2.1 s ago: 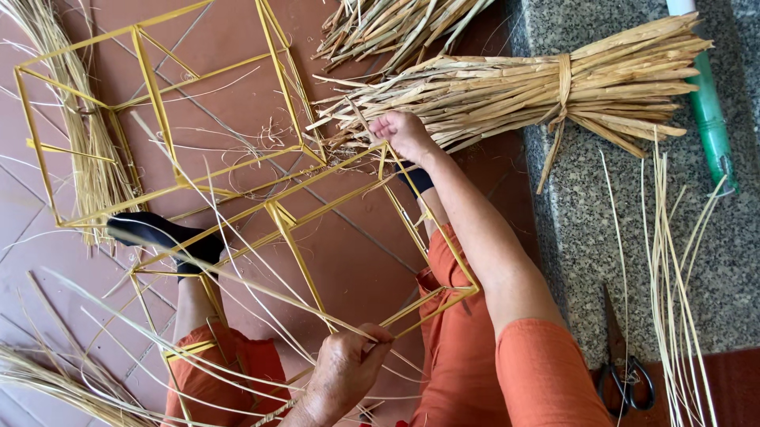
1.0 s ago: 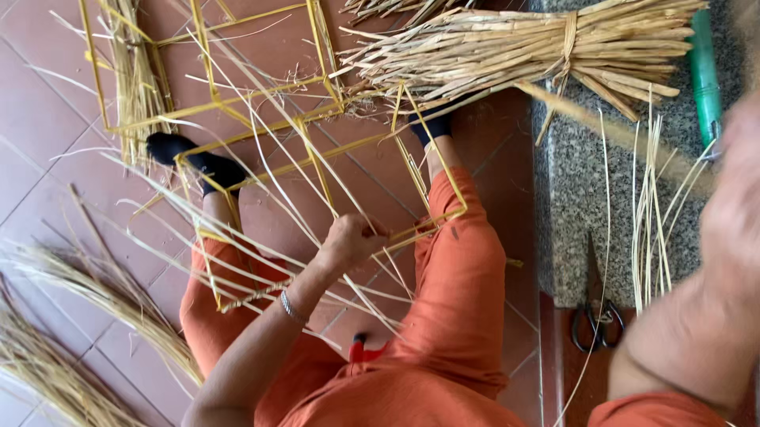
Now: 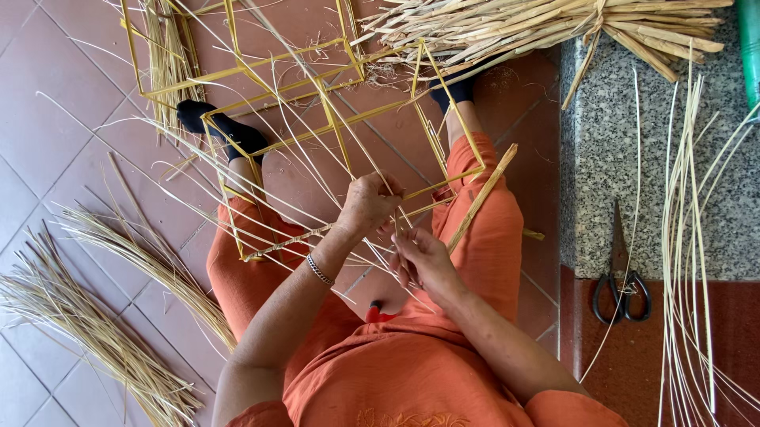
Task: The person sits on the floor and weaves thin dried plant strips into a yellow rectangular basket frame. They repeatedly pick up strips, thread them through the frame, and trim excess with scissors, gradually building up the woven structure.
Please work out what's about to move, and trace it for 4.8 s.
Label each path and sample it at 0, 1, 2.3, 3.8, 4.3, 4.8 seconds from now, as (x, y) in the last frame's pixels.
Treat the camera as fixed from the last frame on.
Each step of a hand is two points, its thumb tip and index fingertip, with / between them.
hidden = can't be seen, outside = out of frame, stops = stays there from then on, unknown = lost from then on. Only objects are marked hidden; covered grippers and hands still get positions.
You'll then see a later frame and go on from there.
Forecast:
flat tan dried plant strip: (461, 231) (464, 84) (460, 161) (451, 105) (424, 214) (467, 274)
left hand: (403, 194)/(397, 193) (408, 198)/(404, 185) (412, 203)/(411, 188) (412, 197)/(414, 183) (414, 199)/(416, 201) (422, 263)/(426, 259)
right hand: (399, 238)/(392, 242) (408, 108)/(420, 100) (495, 159)/(475, 177) (449, 60)/(423, 88) (432, 220)/(428, 216) (484, 296)/(478, 288)

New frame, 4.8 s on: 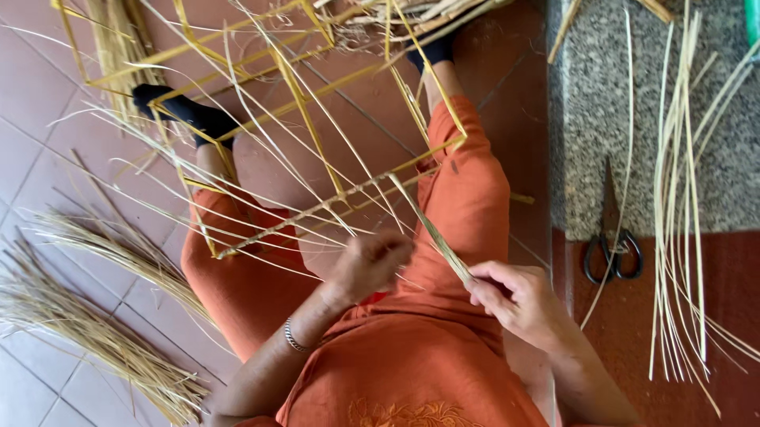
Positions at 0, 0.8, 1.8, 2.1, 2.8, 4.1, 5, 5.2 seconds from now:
yellow rectangular basket frame: (315, 128) (315, 128) (315, 128) (315, 128) (334, 118) (308, 157) (318, 107) (328, 96)
flat tan dried plant strip: (454, 261) (455, 279) (395, 272) (453, 265) (489, 245) (453, 184) (490, 150) (510, 144)
left hand: (406, 252)/(411, 248) (454, 296)/(455, 299) (389, 314)/(394, 317) (477, 306)/(468, 292) (397, 161)/(398, 160) (386, 182)/(388, 180) (392, 155)/(393, 149) (390, 149)/(392, 144)
right hand: (472, 282)/(465, 274) (467, 298)/(468, 299) (533, 242)/(548, 249) (472, 252)/(457, 255) (566, 239)/(563, 242) (416, 227)/(419, 221) (572, 231)/(575, 229) (650, 225)/(649, 229)

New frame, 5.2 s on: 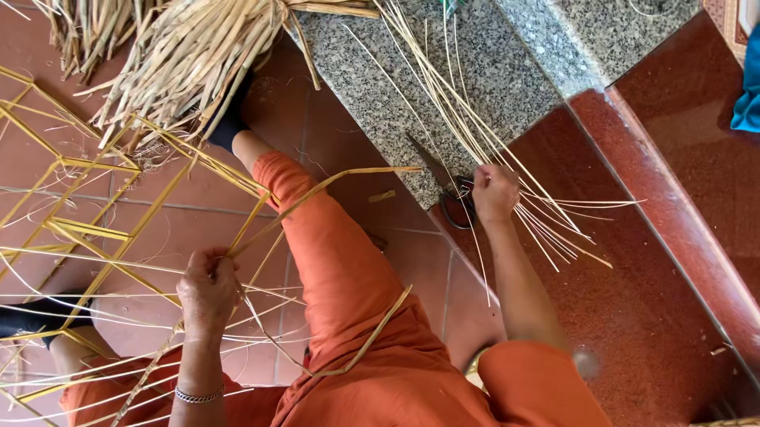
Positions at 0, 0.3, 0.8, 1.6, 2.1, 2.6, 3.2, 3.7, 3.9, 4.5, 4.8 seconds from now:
yellow rectangular basket frame: (133, 255) (131, 253) (120, 262) (95, 301) (95, 301) (133, 285) (138, 283) stops
flat tan dried plant strip: (318, 190) (320, 188) (314, 193) (280, 225) (280, 345) (265, 332) (140, 220) (159, 222) (155, 216) (246, 295) (258, 293)
thin pale rattan stick: (487, 172) (498, 167) (501, 158) (46, 329) (62, 369) (158, 244) (165, 244) (187, 248) (183, 248) (173, 246) (171, 245)
left hand: (225, 257)/(225, 251) (231, 262)/(229, 254) (225, 254)/(211, 241) (248, 352)/(252, 338) (48, 384)/(41, 375) (216, 265)/(213, 265) (235, 264)/(223, 260) (237, 263)/(234, 258) stops
right hand: (478, 167)/(480, 171) (490, 159)/(489, 160) (506, 165)/(509, 162) (282, 344)/(283, 337) (281, 317)/(299, 318) (287, 324)/(292, 325) (130, 192)/(138, 194) (266, 282)/(264, 276) (267, 281)/(265, 278) (262, 289)/(262, 287) (269, 280)/(275, 283)

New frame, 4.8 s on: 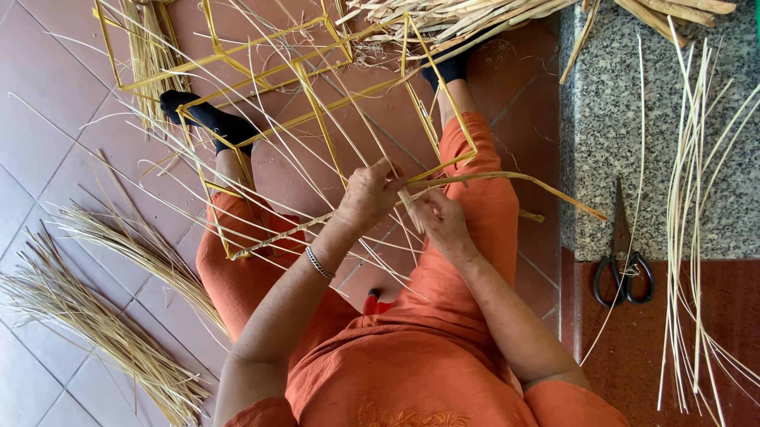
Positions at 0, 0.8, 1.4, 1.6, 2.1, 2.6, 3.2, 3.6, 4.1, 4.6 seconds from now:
yellow rectangular basket frame: (325, 130) (328, 123) (334, 131) (331, 128) (330, 127) (327, 130) (331, 127) (329, 130) (330, 130) (342, 114)
flat tan dried plant strip: (411, 211) (435, 136) (477, 202) (428, 248) (450, 198) (432, 122) (437, 161) (432, 117) (429, 199) (472, 259)
thin pale rattan stick: (366, 121) (409, 86) (399, 121) (396, 119) (392, 117) (418, 104) (382, 117) (414, 105) (385, 124) (370, 97)
left hand: (403, 178)/(399, 171) (417, 181)/(409, 169) (426, 190)/(415, 187) (421, 188)/(415, 182) (418, 183)/(408, 166) (415, 184)/(412, 177) (421, 183)/(408, 163) (414, 182)/(417, 175) (413, 179)/(414, 179) (415, 168)/(410, 169)
right hand: (412, 205)/(412, 211) (441, 91)/(423, 107) (440, 227)/(439, 224) (408, 261)/(407, 265) (447, 203)/(445, 211) (468, 109)/(443, 133) (451, 166)/(437, 171) (462, 88)/(440, 113) (422, 202)/(426, 204) (447, 291)/(457, 280)

